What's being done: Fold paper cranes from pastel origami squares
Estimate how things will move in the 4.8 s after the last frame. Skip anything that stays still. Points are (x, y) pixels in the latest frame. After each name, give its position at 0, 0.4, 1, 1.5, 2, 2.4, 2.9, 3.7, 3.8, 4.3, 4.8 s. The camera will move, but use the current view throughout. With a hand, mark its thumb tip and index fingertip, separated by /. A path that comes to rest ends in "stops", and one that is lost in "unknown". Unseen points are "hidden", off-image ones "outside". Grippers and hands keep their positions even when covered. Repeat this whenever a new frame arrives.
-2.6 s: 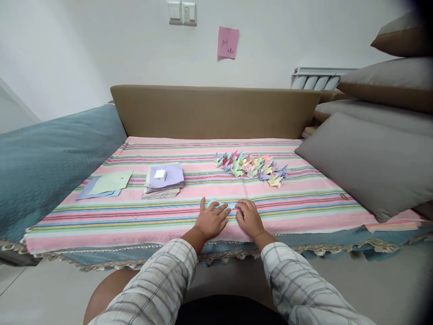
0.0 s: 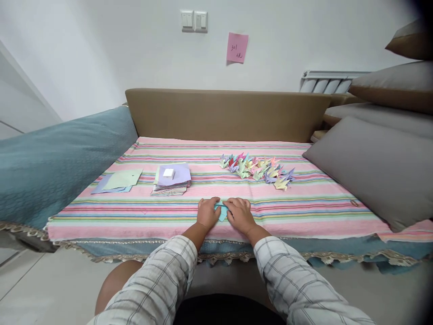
left hand: (219, 207)/(220, 200) (216, 207)/(217, 205) (212, 209)/(210, 210) (209, 209)/(214, 205) (209, 209)/(214, 209) (204, 211)/(210, 210) (224, 225)/(225, 208) (222, 225)/(221, 211) (220, 225)/(219, 211) (214, 227)/(215, 213) (215, 227)/(218, 214)

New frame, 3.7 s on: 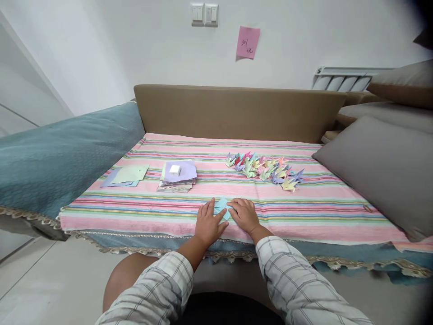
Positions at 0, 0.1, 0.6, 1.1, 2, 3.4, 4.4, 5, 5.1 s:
light blue origami paper: (223, 208) (222, 209) (222, 209) (222, 209) (223, 207) (223, 208) (229, 208) (233, 207) (233, 207)
right hand: (230, 209)/(227, 204) (230, 209)/(227, 204) (230, 209)/(227, 205) (230, 210)/(227, 205) (230, 209)/(227, 204) (230, 210)/(227, 203) (233, 208)/(231, 202) (241, 208)/(240, 200) (241, 208)/(239, 200)

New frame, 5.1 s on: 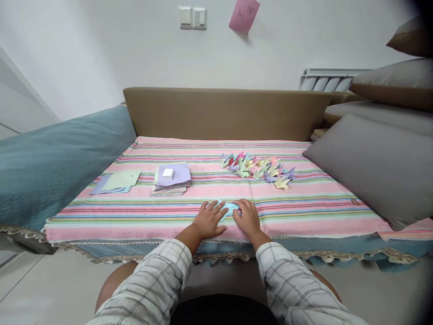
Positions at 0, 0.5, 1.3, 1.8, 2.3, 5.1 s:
left hand: (226, 229)/(228, 210) (226, 229)/(228, 209) (226, 228)/(228, 209) (225, 229)/(227, 206) (225, 230)/(224, 206) (213, 223)/(216, 212)
right hand: (236, 209)/(234, 201) (240, 210)/(239, 201) (246, 207)/(241, 201) (220, 218)/(223, 200) (220, 218)/(223, 199) unknown

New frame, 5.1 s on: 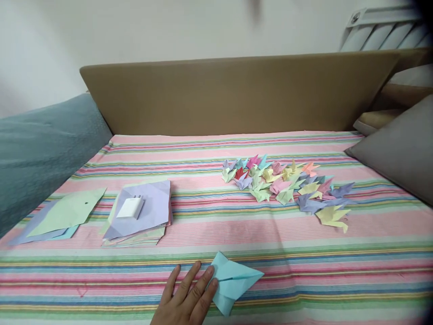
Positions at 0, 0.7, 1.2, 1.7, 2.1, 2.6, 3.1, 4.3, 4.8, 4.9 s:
light blue origami paper: (231, 281) (232, 281) (232, 282) (236, 276) (259, 301) (243, 272) (245, 270) (233, 279) (226, 282) (226, 283)

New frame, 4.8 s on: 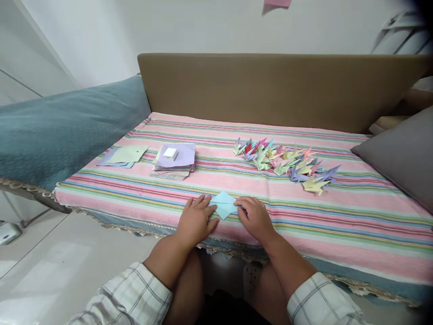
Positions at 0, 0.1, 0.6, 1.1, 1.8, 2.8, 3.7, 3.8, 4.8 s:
left hand: (216, 220)/(218, 208) (213, 216)/(214, 206) (219, 218)/(229, 206) (221, 208)/(224, 206) (222, 194)/(210, 182) (215, 198)/(215, 183) (228, 194)/(222, 185) (228, 197)/(221, 184) (232, 214)/(225, 199)
right hand: (241, 209)/(234, 205) (241, 209)/(233, 204) (236, 209)/(231, 202) (228, 215)/(229, 201) (233, 201)/(232, 189) (236, 201)/(234, 196) stops

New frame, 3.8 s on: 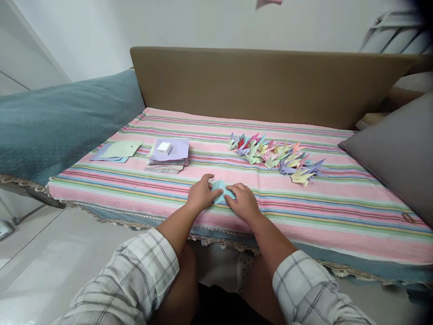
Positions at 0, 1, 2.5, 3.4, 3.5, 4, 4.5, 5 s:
light blue origami paper: (221, 192) (220, 192) (219, 189) (229, 188) (229, 188) (225, 190) stops
left hand: (220, 188)/(214, 177) (223, 204)/(217, 191) (221, 199)/(220, 173) (228, 195)/(227, 192) (228, 196)/(225, 194) (220, 193)/(218, 195) (219, 195)/(215, 196) (218, 196)/(214, 196)
right hand: (226, 194)/(225, 187) (226, 193)/(225, 188) (229, 195)/(227, 191) (239, 197)/(231, 189) (233, 198)/(230, 194) (231, 193)/(231, 197) (230, 194)/(231, 198) (227, 194)/(230, 198)

